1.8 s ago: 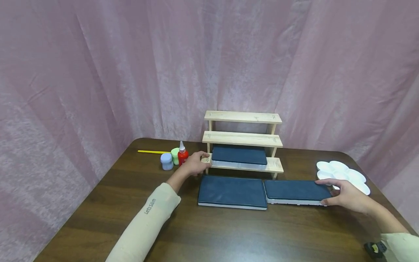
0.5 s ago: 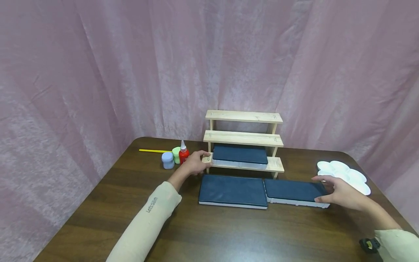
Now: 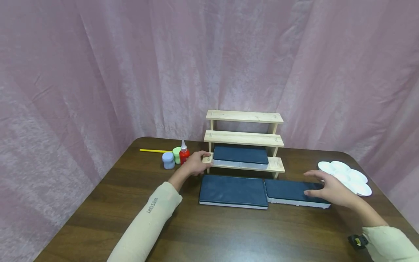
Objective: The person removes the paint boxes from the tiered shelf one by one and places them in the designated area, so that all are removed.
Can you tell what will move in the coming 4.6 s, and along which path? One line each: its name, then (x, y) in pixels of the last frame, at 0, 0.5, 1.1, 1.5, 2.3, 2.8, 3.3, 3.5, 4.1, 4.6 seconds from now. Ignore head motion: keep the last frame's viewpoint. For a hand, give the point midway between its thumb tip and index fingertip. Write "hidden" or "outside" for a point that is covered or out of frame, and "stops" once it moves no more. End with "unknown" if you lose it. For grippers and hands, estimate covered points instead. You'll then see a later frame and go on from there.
dark blue paint box: (241, 156) (241, 156) (241, 156) (241, 156) (241, 156) (241, 156) (243, 157) (245, 158) (253, 163) (258, 168)
right hand: (300, 182) (288, 175) (275, 170) (271, 167) (259, 161) (256, 162) (257, 162) (261, 162) (271, 167) (276, 170)

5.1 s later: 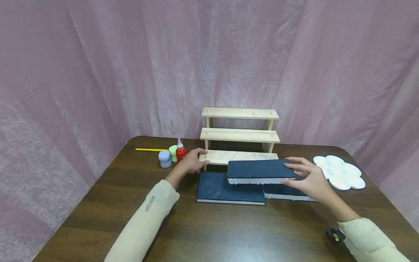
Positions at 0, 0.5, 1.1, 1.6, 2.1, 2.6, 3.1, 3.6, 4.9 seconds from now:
dark blue paint box: (261, 170) (268, 177) (276, 187) (284, 196) (289, 203) (295, 207) (304, 209) (310, 210) (305, 208)
right hand: (280, 172) (288, 176) (297, 184) (305, 191) (310, 198) (317, 202) (326, 206) (335, 211) (328, 213)

